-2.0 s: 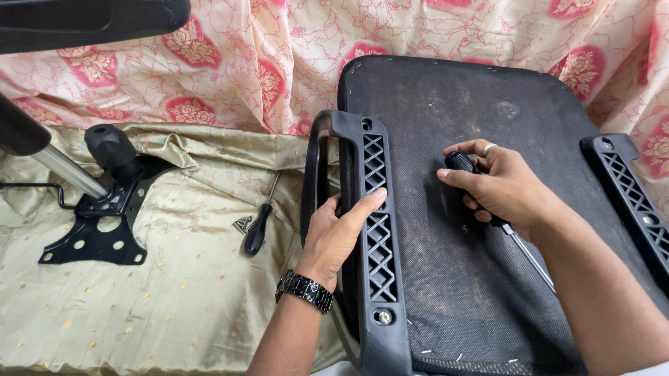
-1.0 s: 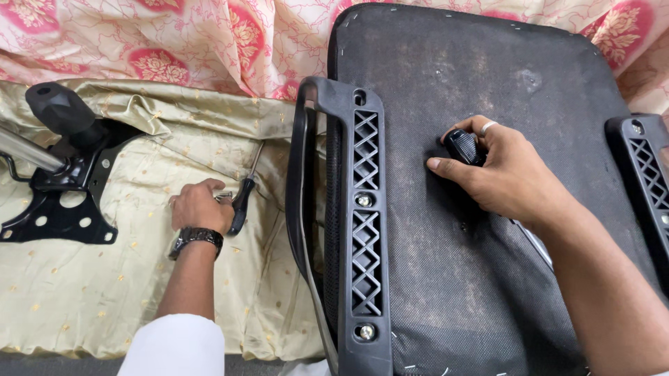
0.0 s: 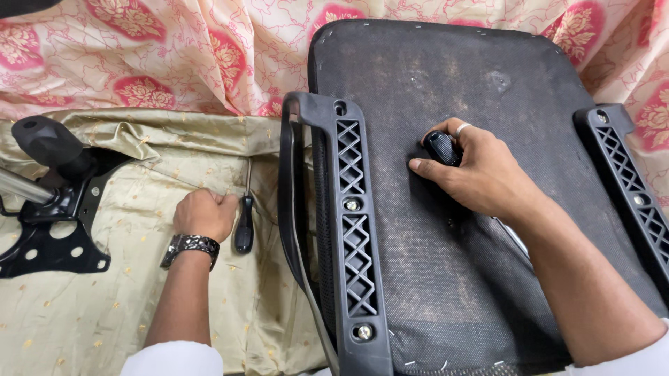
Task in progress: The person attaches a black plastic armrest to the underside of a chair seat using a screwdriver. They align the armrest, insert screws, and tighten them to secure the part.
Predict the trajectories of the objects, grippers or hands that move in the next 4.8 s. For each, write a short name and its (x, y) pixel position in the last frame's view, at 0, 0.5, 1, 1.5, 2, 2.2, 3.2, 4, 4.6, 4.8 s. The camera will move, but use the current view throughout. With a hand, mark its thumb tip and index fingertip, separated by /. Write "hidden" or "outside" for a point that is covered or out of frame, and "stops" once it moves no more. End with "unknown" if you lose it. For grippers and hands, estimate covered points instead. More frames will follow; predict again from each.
black ribbed-handle screwdriver: (464, 175) (451, 171) (495, 190) (505, 172) (464, 136) (453, 126) (396, 80) (391, 74) (359, 76) (359, 78)
small silver screw: hidden (389, 186) (425, 178) (465, 170) (400, 138) (393, 132) (360, 105) (347, 100) stops
left hand: (235, 198)/(226, 208) (386, 154)/(385, 144) (459, 188)/(457, 173) (443, 170)/(450, 160) (382, 144)/(399, 144) (376, 140)/(395, 144) (370, 144)/(330, 133) (368, 142)/(362, 153) (363, 134)/(359, 151) (364, 136)/(356, 149)
right hand: (415, 164)/(428, 146) (404, 192)/(420, 173) (456, 215)/(449, 197) (454, 186)/(454, 175) (402, 152)/(409, 138) (394, 144)/(402, 131) (375, 105)/(378, 90) (361, 103)/(363, 90) (343, 112)/(349, 98) (336, 115)/(352, 98)

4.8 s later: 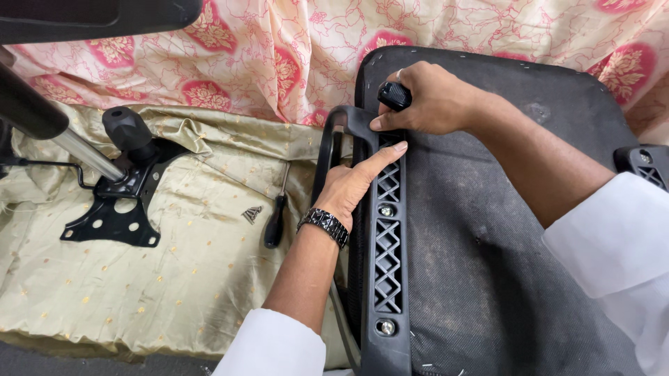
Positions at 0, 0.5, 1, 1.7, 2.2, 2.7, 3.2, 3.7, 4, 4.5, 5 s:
black ribbed-handle screwdriver: (400, 99) (463, 105) (430, 36) (419, 37) (412, 36) (410, 34) (413, 28) (414, 29) (416, 33) (411, 31) (405, 33)
left hand: (399, 150)/(388, 164) (396, 154)/(394, 162) (398, 156)/(394, 167) (398, 155)/(395, 167) (399, 155)/(395, 167) (400, 157)/(394, 168) (398, 154)/(395, 165) (396, 149)/(357, 149) (396, 125)/(380, 104) (398, 116)/(381, 117) (397, 114)/(380, 114)
right hand: (375, 131)/(391, 117) (441, 69)/(434, 40) outside (425, 3)/outside (404, 8)/outside outside outside/(442, 4) outside/(451, 12) outside/(439, 6) outside outside

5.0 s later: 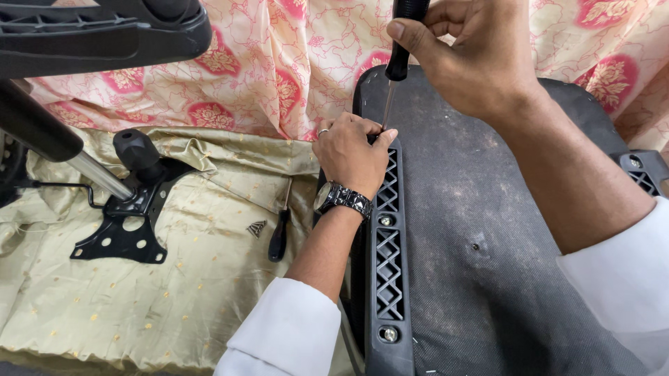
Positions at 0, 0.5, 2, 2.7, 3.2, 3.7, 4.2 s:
black ribbed-handle screwdriver: (398, 61) (399, 58) (412, 63) stops
right hand: (402, 27)/(411, 27) (401, 23)/(417, 33) (426, 32)/outside (416, 36)/outside (426, 30)/outside (415, 23)/(434, 15) (415, 20)/(431, 13)

